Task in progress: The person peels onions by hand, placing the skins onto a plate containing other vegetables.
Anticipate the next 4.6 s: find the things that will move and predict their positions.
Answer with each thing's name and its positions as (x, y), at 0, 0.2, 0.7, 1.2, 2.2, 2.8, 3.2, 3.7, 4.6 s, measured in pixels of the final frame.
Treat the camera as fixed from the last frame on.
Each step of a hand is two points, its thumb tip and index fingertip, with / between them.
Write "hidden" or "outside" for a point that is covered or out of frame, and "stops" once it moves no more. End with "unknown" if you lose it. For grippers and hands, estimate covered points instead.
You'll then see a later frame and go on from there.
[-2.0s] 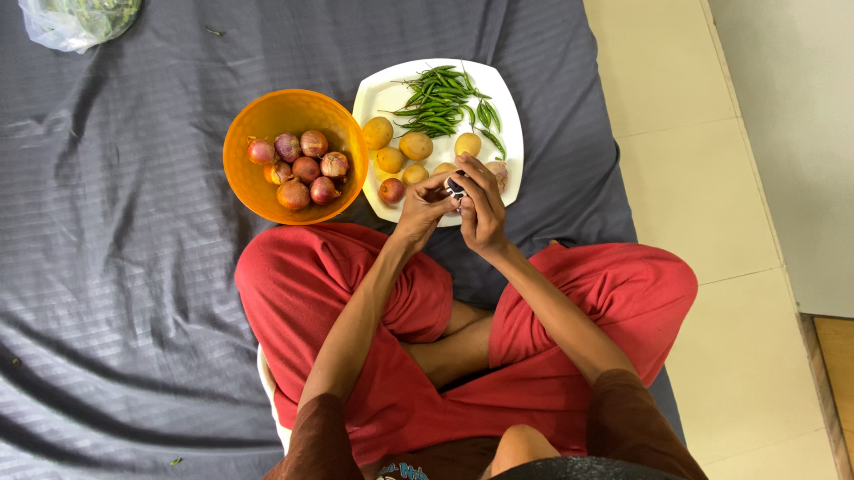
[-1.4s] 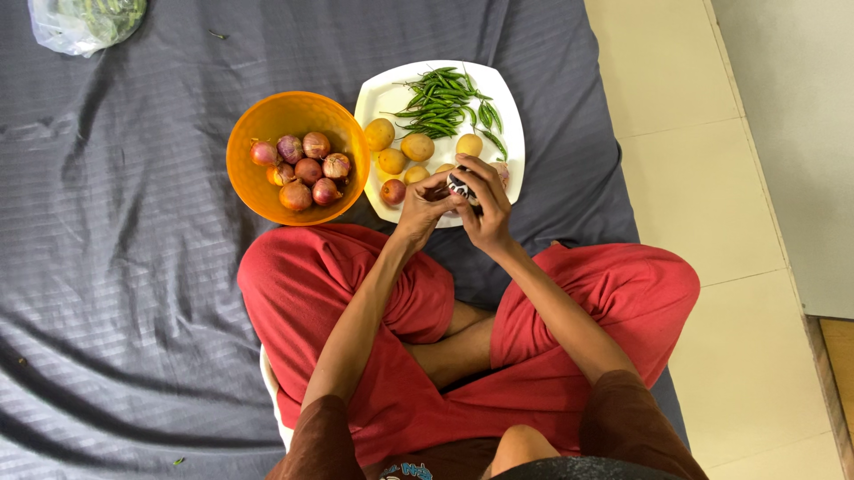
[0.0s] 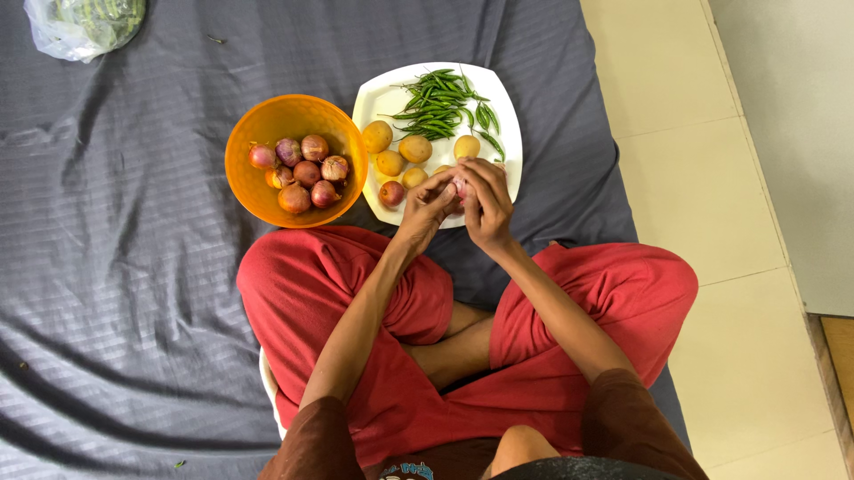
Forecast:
pink onion with pointed tip: (460, 187) (466, 191) (465, 191) (462, 185) (451, 176) (462, 190) (459, 183) (450, 194) (439, 167)
black, red and white patterned cloth: hidden (485, 179) (489, 199) (487, 197) (471, 186) (533, 157) (510, 163) (471, 199) (495, 173)
left hand: (450, 188)/(459, 171) (455, 190)/(468, 176) (456, 191)/(464, 172) (462, 192)/(464, 170) (446, 185)/(446, 160) (462, 193)/(466, 179) (457, 190)/(458, 170) (461, 201)/(462, 182) (448, 183)/(436, 157)
right hand: (470, 184)/(463, 166) (481, 171)/(474, 154) (472, 179)/(465, 166) (477, 174)/(466, 160) (434, 202)/(448, 147) (528, 147)/(530, 136) (498, 160)/(494, 154) (452, 179)/(450, 175) (511, 146)/(494, 142)

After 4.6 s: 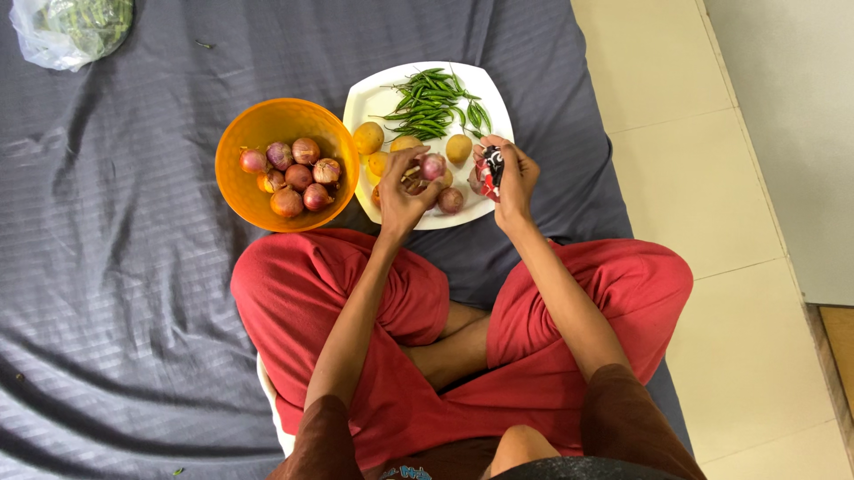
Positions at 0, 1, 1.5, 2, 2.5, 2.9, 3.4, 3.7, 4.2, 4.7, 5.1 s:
small pink onion: (252, 161) (252, 161) (249, 163) (355, 171) (459, 178) (451, 187) (456, 179) (455, 177) (453, 174) (433, 179) (444, 180)
left hand: (443, 183)/(429, 157) (396, 161)/(400, 145) (281, 167)/(248, 147) (268, 166)/(254, 152) (462, 194)/(452, 159) (456, 193)/(456, 172) (454, 191)/(453, 168) (454, 192)/(451, 164) (445, 181)/(450, 161) (443, 182)/(438, 156) (454, 189)/(444, 160)
right hand: (504, 144)/(487, 140) (500, 147)/(481, 144) (498, 149)/(481, 145) (502, 149)/(483, 145) (497, 143)/(476, 145) (448, 176)/(442, 167) (461, 165)/(453, 156) (439, 189)/(435, 176) (463, 163)/(456, 155) (480, 147)/(473, 141) (457, 167)/(455, 162)

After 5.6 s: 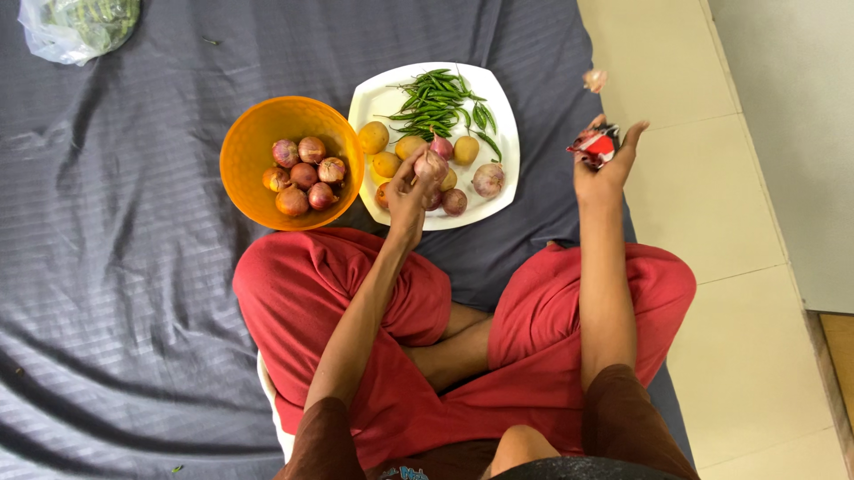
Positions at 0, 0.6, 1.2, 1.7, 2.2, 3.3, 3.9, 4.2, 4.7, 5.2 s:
small pink onion: (430, 167) (440, 167) (432, 160) (441, 167) (431, 167) (459, 184) (459, 176) (466, 181) stops
black, red and white patterned cloth: (596, 145) (487, 178) (552, 162) (481, 183) (494, 174) (486, 188) (466, 199) (487, 192) stops
piece of onion skin: hidden (456, 160) (686, 111) (686, 153) (686, 194) stops
left hand: (431, 170)/(426, 148) (437, 175)/(434, 153) (418, 165)/(428, 150) (424, 167)/(438, 149) (418, 164)/(428, 155) (464, 199)/(458, 168) (456, 186)/(451, 162) (465, 193)/(465, 169) (453, 185)/(463, 165) (464, 195)/(466, 173)
right hand: (638, 117)/(606, 118) (460, 161)/(458, 153) (579, 124)/(562, 132) (455, 165)/(454, 151) (488, 142)/(487, 144) (475, 165)/(461, 159) (483, 164)/(465, 157) stops

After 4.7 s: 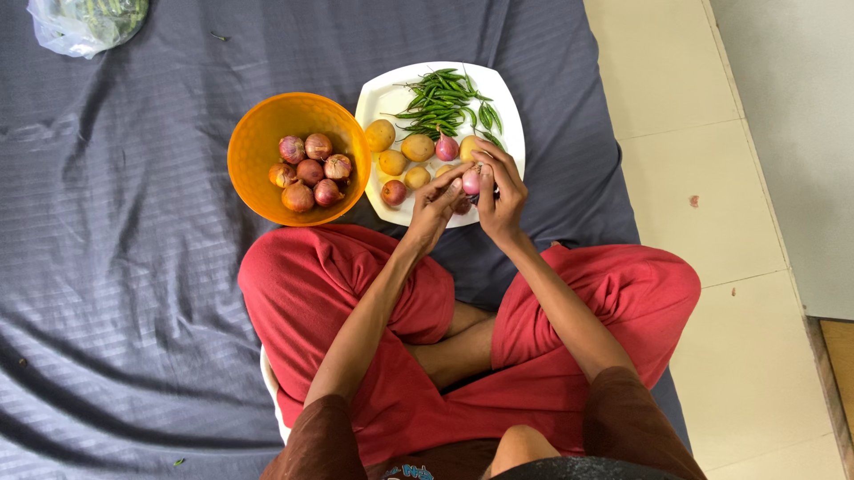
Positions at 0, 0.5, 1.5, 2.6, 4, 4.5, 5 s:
black, red and white patterned cloth: (495, 191) (493, 193) (487, 170) (482, 172) (476, 189) (485, 174) (487, 176)
right hand: (488, 164)/(476, 151) (484, 164)/(475, 150) (475, 157)/(474, 143) (479, 153)/(473, 147) (456, 170)/(454, 162) (468, 157)/(463, 150) (470, 155)/(464, 148)

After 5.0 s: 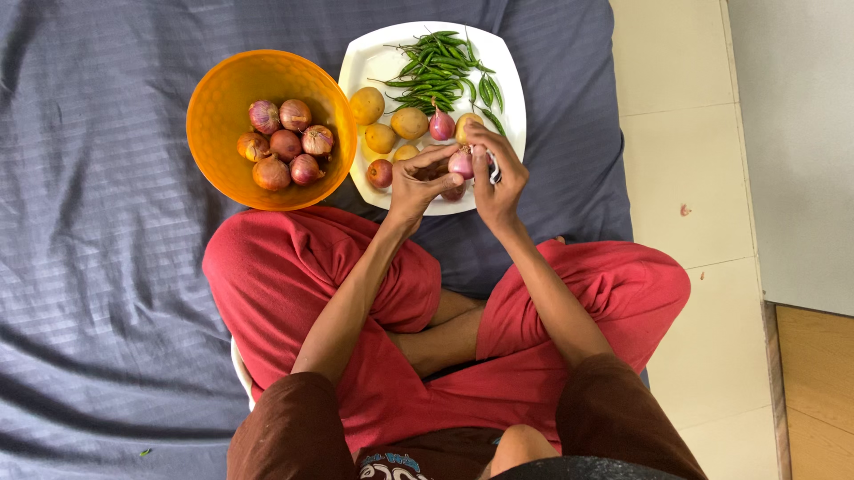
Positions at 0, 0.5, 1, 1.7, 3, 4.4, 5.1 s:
black, red and white patterned cloth: (492, 168) (495, 168) (477, 184) (483, 181) (484, 179) (473, 182) (484, 172)
right hand: (476, 143)/(469, 133) (481, 141)/(476, 131) (457, 160)/(451, 147) (467, 153)/(465, 142) (466, 155)/(464, 143) (455, 159)/(450, 149) (469, 148)/(466, 136)

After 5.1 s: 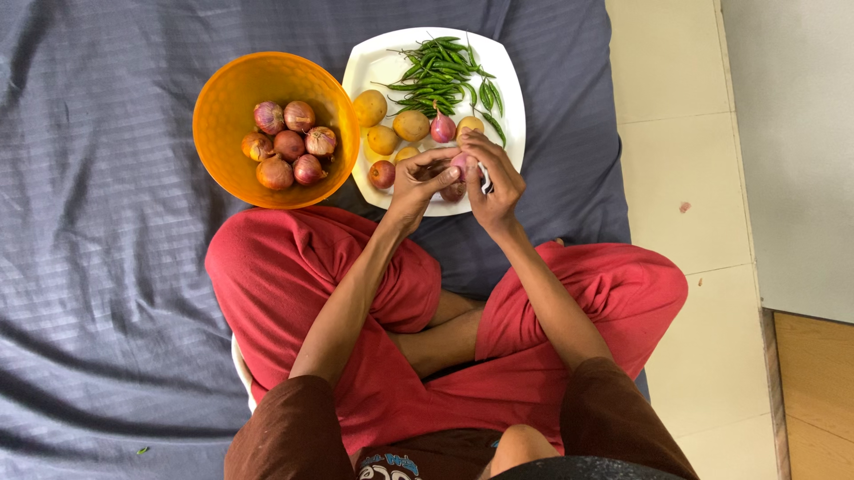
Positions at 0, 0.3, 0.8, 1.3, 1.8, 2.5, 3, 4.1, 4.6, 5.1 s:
small pink onion: (463, 165) (462, 157) (457, 156) (458, 160) (455, 162) (462, 157) (457, 162) (445, 164) (443, 164) (461, 163)
black, red and white patterned cloth: (484, 176) (493, 158) (476, 177) (486, 168) (474, 175) (485, 163) (481, 171) (464, 184) (463, 182) (486, 176)
left hand: (455, 172)/(457, 150) (450, 164)/(453, 141) (455, 170)/(452, 142) (455, 172)/(452, 146) (459, 174)/(454, 138) (454, 174)/(456, 142) (450, 165)/(457, 140) (442, 163)/(444, 141) (441, 164)/(442, 138) (450, 171)/(455, 145)
right hand: (470, 153)/(467, 141) (492, 138)/(487, 126) (462, 158)/(462, 147) (472, 148)/(470, 131) (463, 160)/(458, 143) (493, 134)/(480, 121) (466, 152)/(462, 135) (449, 165)/(446, 150) (447, 168)/(441, 149) (471, 152)/(465, 134)

